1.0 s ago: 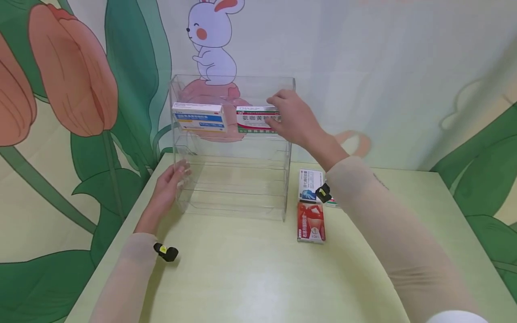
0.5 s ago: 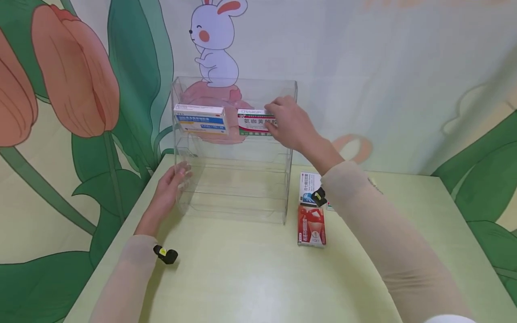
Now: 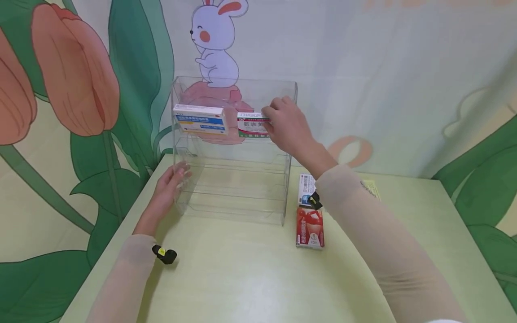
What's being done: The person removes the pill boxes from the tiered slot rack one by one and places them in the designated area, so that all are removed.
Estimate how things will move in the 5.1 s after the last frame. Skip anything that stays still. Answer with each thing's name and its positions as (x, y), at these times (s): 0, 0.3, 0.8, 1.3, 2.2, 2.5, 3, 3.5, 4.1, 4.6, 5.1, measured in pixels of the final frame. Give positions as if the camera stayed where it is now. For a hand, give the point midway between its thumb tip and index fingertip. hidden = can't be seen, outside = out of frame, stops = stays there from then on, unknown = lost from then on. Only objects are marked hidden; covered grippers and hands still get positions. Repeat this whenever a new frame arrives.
white, green and magenta pill box: (258, 125) (256, 119) (289, 97) (337, 147) (346, 221) (343, 229) (341, 234) stops
right hand: (265, 123) (267, 119) (302, 105) (342, 152) (347, 217) (344, 226) (343, 229) (344, 230) (337, 199) (278, 165) (235, 130)

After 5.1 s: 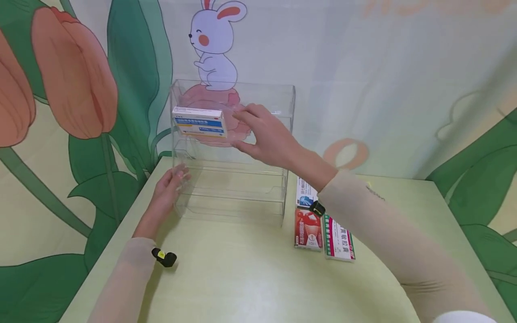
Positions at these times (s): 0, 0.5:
right hand: (234, 132) (206, 120)

